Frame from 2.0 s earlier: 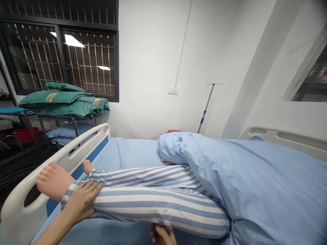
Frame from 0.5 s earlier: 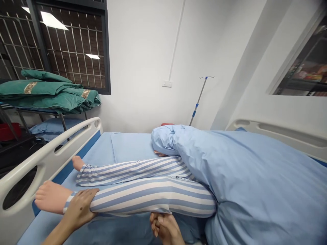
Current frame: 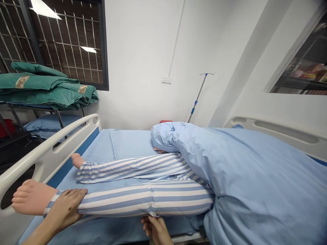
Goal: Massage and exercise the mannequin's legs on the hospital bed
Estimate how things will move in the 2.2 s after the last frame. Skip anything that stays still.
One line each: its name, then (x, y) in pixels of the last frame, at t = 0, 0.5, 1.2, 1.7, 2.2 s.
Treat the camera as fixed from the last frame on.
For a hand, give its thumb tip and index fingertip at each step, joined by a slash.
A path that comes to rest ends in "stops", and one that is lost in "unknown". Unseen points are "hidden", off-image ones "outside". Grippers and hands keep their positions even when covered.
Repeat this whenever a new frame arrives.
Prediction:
mannequin's left leg in striped pajamas: (125, 201) (121, 205) (121, 210) (121, 217) (122, 215)
left hand: (78, 206)/(88, 193) (76, 212)/(86, 199) (72, 213)/(87, 198) (76, 221)/(89, 206) (79, 215)/(92, 203)
right hand: (149, 215)/(145, 218) (151, 214)/(143, 221) (143, 228)/(139, 237) (143, 243)/outside outside

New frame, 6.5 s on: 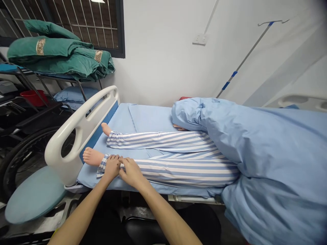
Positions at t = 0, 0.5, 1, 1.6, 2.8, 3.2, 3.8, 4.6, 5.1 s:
mannequin's left leg in striped pajamas: (156, 169) (157, 171) (155, 170) (160, 173) (160, 163) stops
right hand: (123, 169)/(118, 161) (123, 159)/(124, 159) (123, 159)/(124, 159) (113, 145)/(113, 136) (115, 146)/(114, 144) (108, 147)/(108, 144) (116, 148)/(114, 146) (117, 148)/(114, 145) unknown

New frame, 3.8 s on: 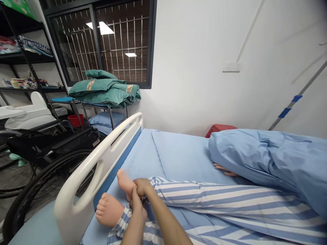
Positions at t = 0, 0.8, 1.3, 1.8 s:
mannequin's right leg in striped pajamas: (198, 195) (205, 201) (204, 200) (203, 199)
left hand: (133, 190)/(137, 195) (105, 198)/(109, 206) unknown

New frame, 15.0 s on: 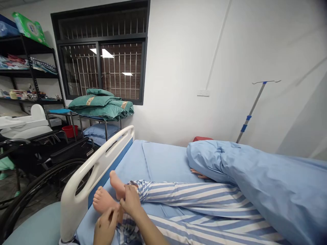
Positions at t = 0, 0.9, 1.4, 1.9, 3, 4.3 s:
left hand: (115, 211)/(118, 216) (117, 173)/(117, 176) (115, 172)/(114, 173) (115, 171)/(114, 173) (114, 174)/(113, 175) (115, 171)/(115, 175)
right hand: (123, 201)/(123, 190) (120, 194)/(126, 187) stops

